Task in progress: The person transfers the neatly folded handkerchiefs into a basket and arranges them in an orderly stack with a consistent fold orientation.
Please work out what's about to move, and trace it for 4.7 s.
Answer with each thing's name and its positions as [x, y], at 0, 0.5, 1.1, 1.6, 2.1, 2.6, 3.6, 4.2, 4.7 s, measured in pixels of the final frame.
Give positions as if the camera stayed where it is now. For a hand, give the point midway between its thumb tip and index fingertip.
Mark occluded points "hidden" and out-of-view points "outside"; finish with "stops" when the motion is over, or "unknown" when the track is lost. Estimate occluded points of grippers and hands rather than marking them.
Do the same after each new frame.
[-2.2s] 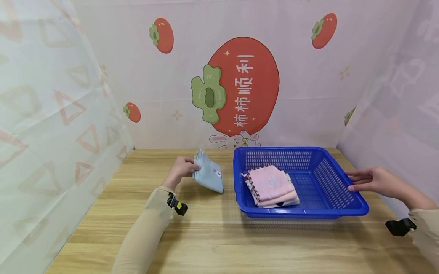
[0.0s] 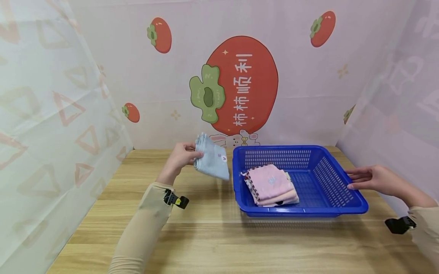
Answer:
folded light blue handkerchief: [212, 159] [215, 156] [223, 153] [231, 154] [238, 155] [244, 157] [255, 159] [262, 162] [267, 164]
left hand: [201, 154] [205, 150] [213, 147] [222, 147] [230, 148] [236, 149] [248, 152] [254, 154] [260, 155]

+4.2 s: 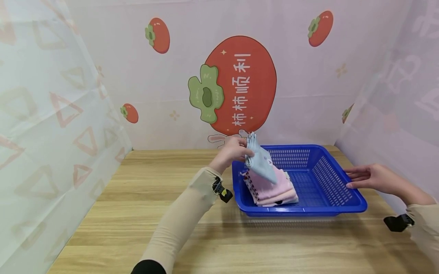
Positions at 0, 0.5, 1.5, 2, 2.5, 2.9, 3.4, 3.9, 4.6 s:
folded light blue handkerchief: [261, 161] [266, 163] [278, 166] [280, 169] [278, 171] [277, 172] [276, 173] [275, 174] [268, 179]
left hand: [253, 154] [259, 154] [274, 156] [275, 160] [270, 163] [267, 164] [263, 163] [260, 164] [256, 158]

